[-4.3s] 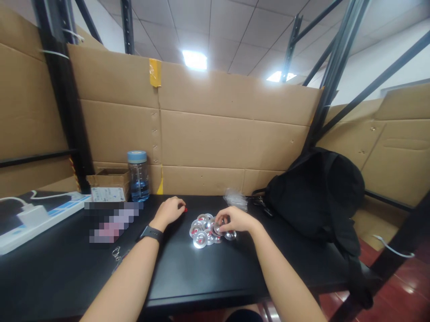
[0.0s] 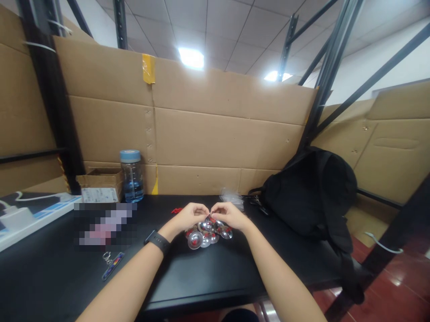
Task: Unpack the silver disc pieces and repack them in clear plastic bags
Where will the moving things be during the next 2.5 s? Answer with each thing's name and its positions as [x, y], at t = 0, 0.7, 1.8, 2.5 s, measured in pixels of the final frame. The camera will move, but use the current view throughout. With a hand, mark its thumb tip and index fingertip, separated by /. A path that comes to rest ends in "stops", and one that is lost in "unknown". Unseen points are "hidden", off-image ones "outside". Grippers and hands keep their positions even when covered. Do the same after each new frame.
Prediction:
silver disc: [212, 217] [229, 210] [242, 217] hidden
small red piece: [208, 215] [183, 204] [179, 209] hidden
left hand: [209, 219]/[210, 217] [180, 204]/[182, 204] [177, 206]/[180, 207] [195, 208]/[198, 209]
right hand: [212, 217]/[210, 215] [230, 207]/[228, 208] [244, 213]/[244, 214] [224, 234]/[223, 230]

